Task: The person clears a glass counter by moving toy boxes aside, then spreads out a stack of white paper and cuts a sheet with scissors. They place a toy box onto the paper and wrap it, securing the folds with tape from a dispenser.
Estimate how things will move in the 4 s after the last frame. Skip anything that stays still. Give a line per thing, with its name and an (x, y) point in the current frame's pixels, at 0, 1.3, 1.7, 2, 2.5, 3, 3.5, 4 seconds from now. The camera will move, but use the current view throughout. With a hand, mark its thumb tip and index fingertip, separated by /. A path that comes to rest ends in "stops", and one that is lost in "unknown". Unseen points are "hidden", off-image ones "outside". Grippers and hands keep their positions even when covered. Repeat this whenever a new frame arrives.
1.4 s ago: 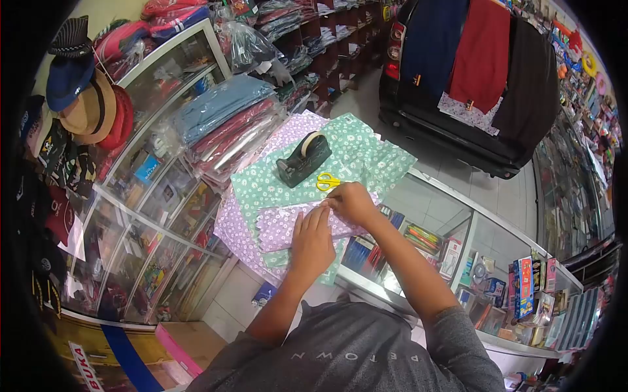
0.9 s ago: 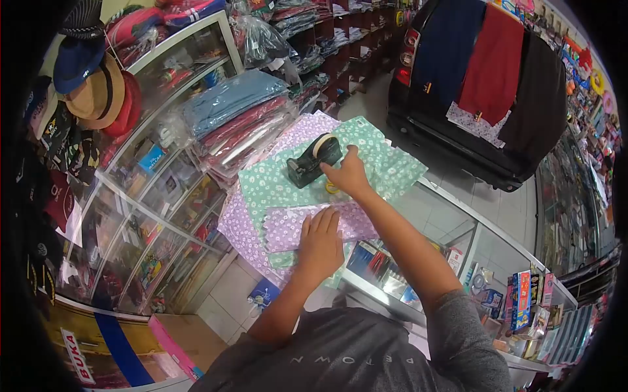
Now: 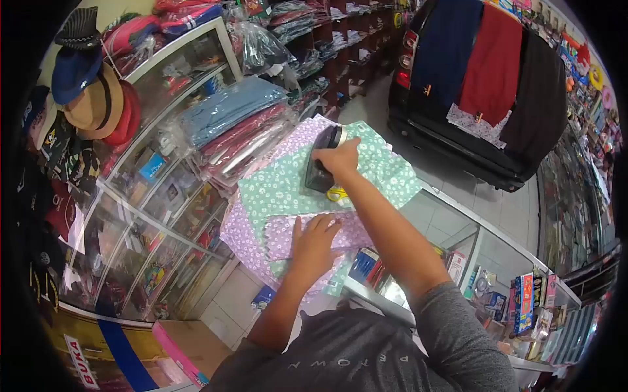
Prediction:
black tape dispenser: (324, 160) (302, 181) stops
right hand: (314, 153)/(356, 141) (307, 176)/(324, 186) (306, 182)/(320, 187) (306, 180)/(318, 184) (307, 172)/(312, 179) (306, 175)/(314, 179) (309, 184)/(316, 179) (312, 190)/(318, 174)

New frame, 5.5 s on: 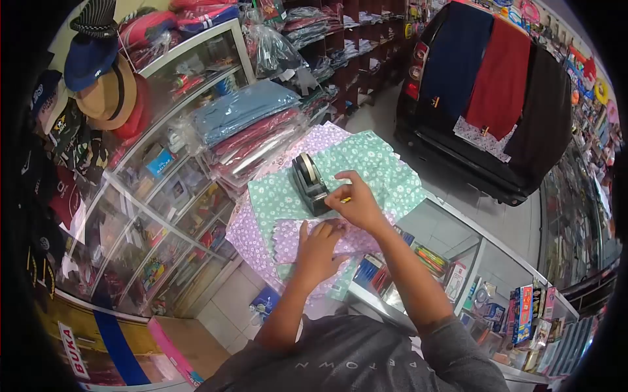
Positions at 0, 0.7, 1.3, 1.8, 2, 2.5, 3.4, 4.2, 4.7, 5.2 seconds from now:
box wrapped in purple floral paper: (329, 239) (345, 252) (415, 290) (439, 290) (437, 294) (448, 305) (454, 301) stops
left hand: (345, 259)/(343, 233) (349, 245)/(353, 223) (419, 287)/(414, 270) (446, 287)/(438, 273) (440, 288)/(435, 272) (451, 295)/(446, 284) (453, 291)/(449, 286) (457, 265)/(458, 260) (456, 259)/(458, 255) (458, 260)/(461, 248)
right hand: (328, 210)/(341, 177) (361, 275)/(363, 207) (427, 310)/(443, 258) (448, 311)/(480, 259) (475, 273)/(491, 243) (467, 286)/(482, 243) (455, 293)/(477, 244) (454, 294)/(474, 246) (454, 292)/(478, 244) (454, 291)/(484, 242)

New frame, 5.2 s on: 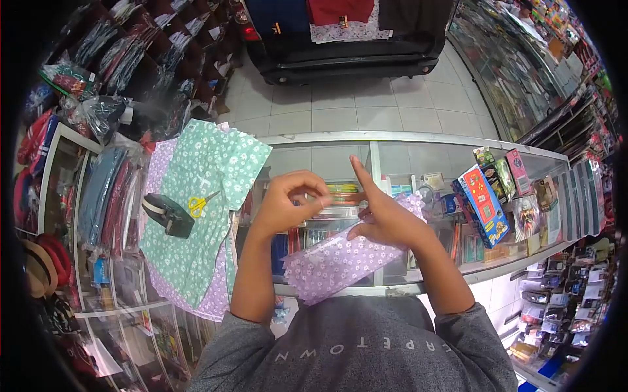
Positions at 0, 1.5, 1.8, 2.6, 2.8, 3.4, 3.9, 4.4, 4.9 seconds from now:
left hand: (326, 203)/(324, 186) (345, 247)/(352, 183) (346, 248)/(352, 184) (344, 246)/(351, 183) (345, 245)/(352, 187) (344, 238)/(354, 186) (351, 208)/(356, 197) (340, 232)/(341, 193) (344, 247)/(348, 184)
right hand: (350, 238)/(355, 158) (365, 186)/(363, 177) (367, 188)/(365, 180) (379, 191)/(375, 191) (371, 220)/(365, 213) (353, 238)/(365, 199) (353, 238)/(360, 203) (352, 238)/(373, 185) (356, 233)/(364, 190)

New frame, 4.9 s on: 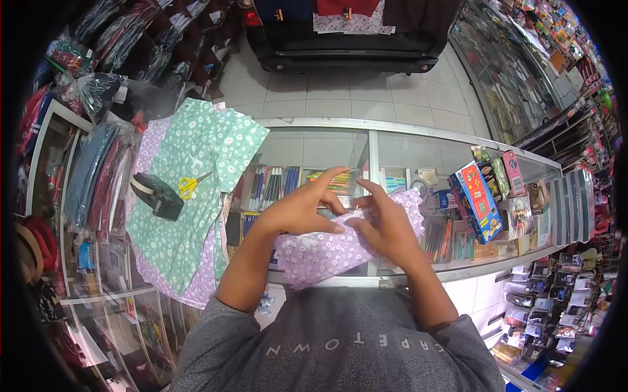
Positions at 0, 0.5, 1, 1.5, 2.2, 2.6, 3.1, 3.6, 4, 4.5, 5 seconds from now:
left hand: (340, 235)/(347, 171) (340, 235)/(351, 170) (338, 236)/(352, 170) (340, 235)/(351, 169) (342, 235)/(343, 166) (335, 228)/(346, 176) (333, 226)/(343, 196) (334, 227)/(341, 206) (333, 226)/(339, 210) (333, 228)/(337, 218) (334, 230)/(337, 221)
right hand: (353, 220)/(363, 177) (366, 179)/(364, 165) (365, 177)/(363, 170) (364, 176)/(362, 170) (372, 202)/(368, 204) (361, 234)/(346, 236) (356, 231)/(339, 227) (358, 226)/(342, 226) (356, 222)/(341, 225) (359, 223)/(341, 225) (367, 226)/(345, 229)

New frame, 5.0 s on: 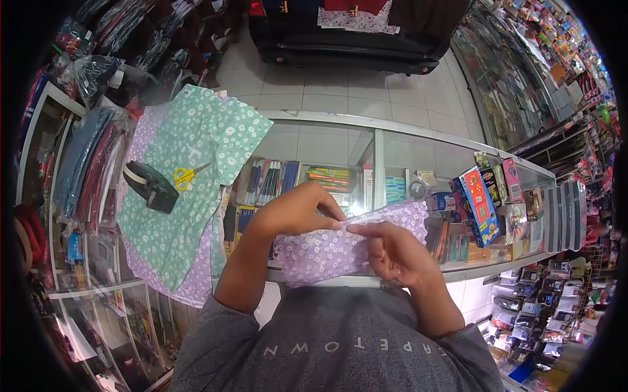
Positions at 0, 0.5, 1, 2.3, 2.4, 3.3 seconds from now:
left hand: (338, 229)/(342, 219) (338, 230)/(340, 220) (338, 230)/(341, 220) (336, 229)/(336, 221) (336, 229)/(336, 221) (319, 161)/(323, 156)
right hand: (373, 226)/(350, 228) (358, 229)/(351, 213) (352, 232)/(351, 225) (340, 285)/(350, 223) (333, 288)/(347, 222) (344, 278)/(347, 225)

